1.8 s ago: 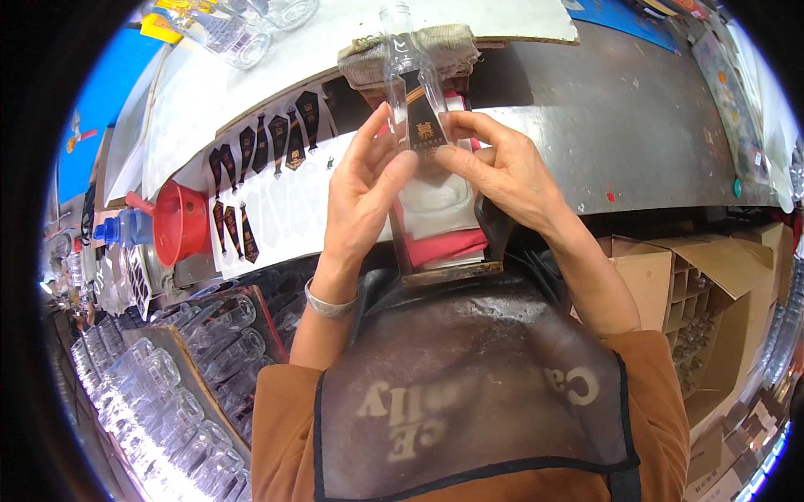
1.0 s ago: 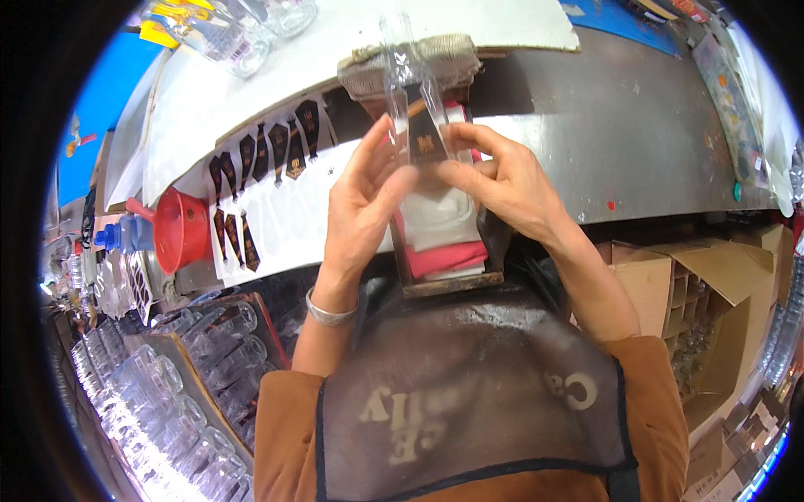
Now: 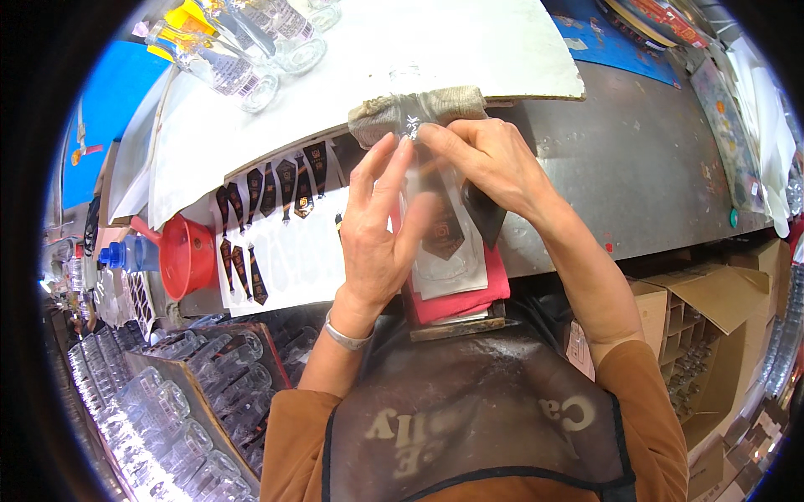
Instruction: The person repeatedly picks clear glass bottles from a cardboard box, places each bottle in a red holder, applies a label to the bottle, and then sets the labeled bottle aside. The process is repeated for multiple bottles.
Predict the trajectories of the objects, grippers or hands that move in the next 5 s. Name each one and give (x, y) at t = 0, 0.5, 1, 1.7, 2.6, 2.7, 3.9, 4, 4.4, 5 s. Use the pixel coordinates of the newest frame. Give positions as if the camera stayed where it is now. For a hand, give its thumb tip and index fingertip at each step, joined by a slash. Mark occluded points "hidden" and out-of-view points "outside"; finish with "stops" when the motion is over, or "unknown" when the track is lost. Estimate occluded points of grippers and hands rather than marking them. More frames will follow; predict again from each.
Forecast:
black rubber squeegee: (485, 213) (487, 216) (523, 186) (455, 103) (522, 187) (521, 195) (434, 151) (438, 121) (458, 115) (464, 272)
left hand: (426, 198)/(404, 141) (431, 203)/(378, 133) (415, 139)/(403, 140) (420, 144)/(406, 136) (420, 127)/(405, 148) (420, 126)/(405, 147) (449, 280)/(378, 191) (447, 273)/(373, 190) (446, 273)/(373, 190) (438, 276)/(396, 196)
right hand: (422, 132)/(436, 160) (417, 138)/(442, 162) (543, 125)/(507, 144) (455, 91)/(440, 68) (494, 111)/(476, 130) (487, 114)/(472, 133) (447, 144)/(416, 121) (449, 151)/(424, 132) (463, 158)/(444, 137) (479, 263)/(462, 241)

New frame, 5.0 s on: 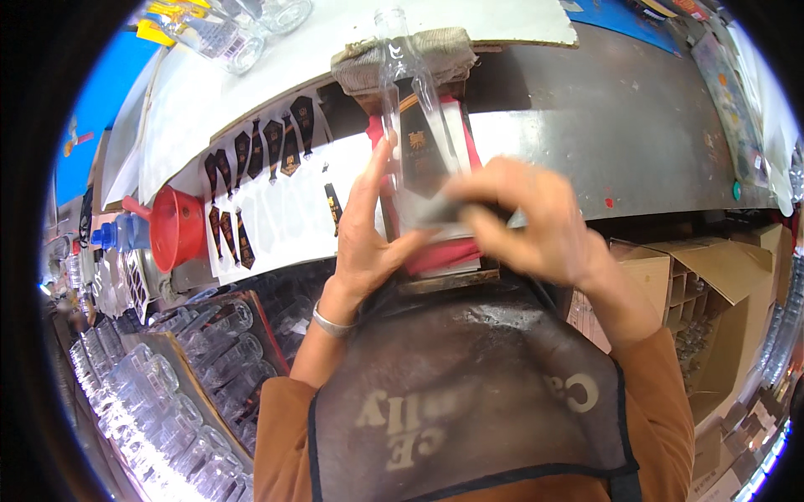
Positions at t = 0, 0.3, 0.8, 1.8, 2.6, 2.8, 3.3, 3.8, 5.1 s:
clear glass bottle: (415, 129) (422, 130) (421, 129) (422, 132) (421, 134) (422, 137) (427, 141) (427, 139) (418, 125)
black rubber squeegee: (455, 210) (476, 48) (497, 245) (427, 19) (501, 80) (455, 88) (435, 58) (480, 96) (526, 247)
left hand: (430, 226)/(385, 139) (433, 226)/(384, 135) (423, 174)/(383, 115) (443, 187)/(386, 122) (402, 61)/(406, 98) (390, 62)/(421, 94) (369, 81)/(404, 97) (430, 222)/(369, 118) (362, 177)/(313, 122)
right hand: (472, 202)/(453, 174) (493, 41)/(476, 24) (443, 178)/(461, 151) (424, 50)/(414, 18) (506, 58)/(499, 44) (464, 66)/(470, 53) (436, 69)/(420, 46) (468, 115)/(447, 89) (489, 180)/(491, 151)

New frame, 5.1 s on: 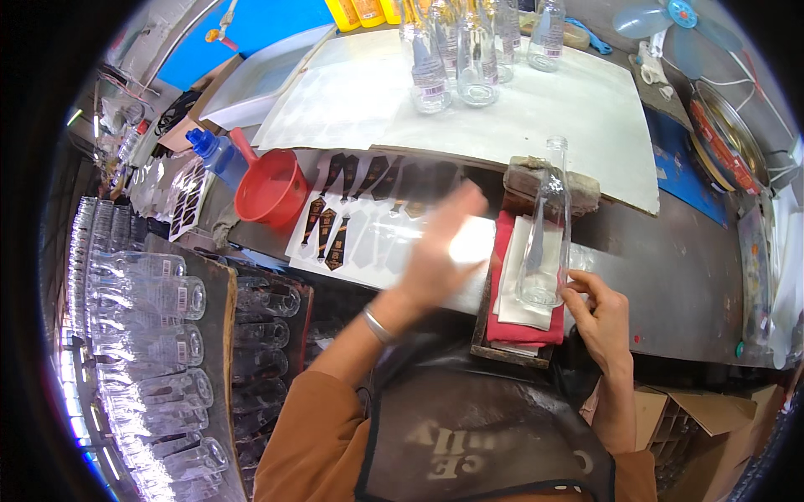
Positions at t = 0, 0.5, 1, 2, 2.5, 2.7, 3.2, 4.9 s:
black rubber squeegee: (574, 349) (595, 329) (593, 314) (601, 317) (596, 255) (743, 274) (678, 290) (571, 310)
white cover paper sheet: (342, 98) (340, 98) (337, 88) (253, 68) (591, 120) (698, 190) hidden hidden
left hand: (481, 252)/(474, 194) (355, 131)/(353, 131) (291, 103)/(298, 104) (256, 86)/(251, 89) (560, 251)/(580, 206) (484, 215)/(476, 161) (360, 149)/(361, 139) (531, 247)/(541, 206)
right hand: (568, 293)/(575, 273) (598, 272)/(602, 260) (599, 255)/(601, 243) (610, 264)/(612, 251) (597, 167)/(593, 151) (765, 213)/(748, 200) (686, 235)/(675, 221) (565, 248)/(558, 235)

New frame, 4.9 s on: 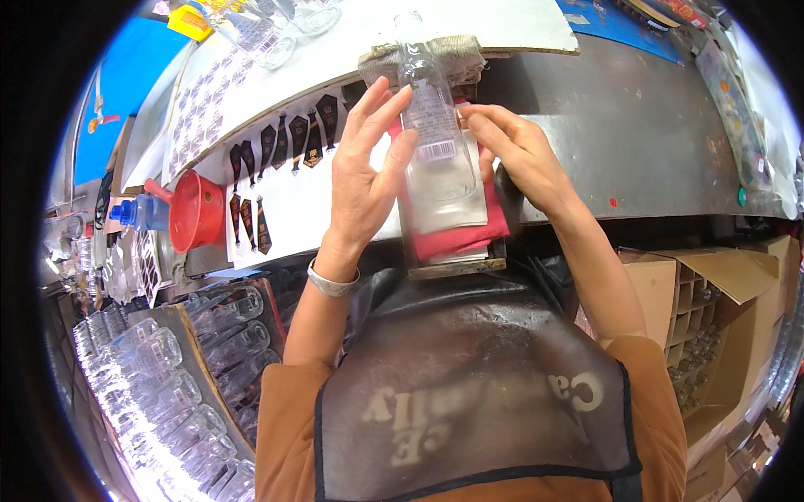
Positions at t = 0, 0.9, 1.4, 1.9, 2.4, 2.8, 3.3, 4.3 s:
clear glass bottle: (432, 128) (432, 126) (435, 124) (433, 124) (434, 119) (427, 110) (428, 122) (427, 105)
black rubber squeegee: (507, 192) (495, 205) (529, 162) (491, 80) (451, 121) (418, 158) (433, 142) hidden
right hand: (465, 124)/(461, 115) (444, 141)/(446, 117) (527, 91)/(494, 110) (488, 89)/(480, 58) (435, 216)/(414, 204) (435, 160)/(425, 143) (464, 160)/(447, 139) (454, 182)/(428, 170)

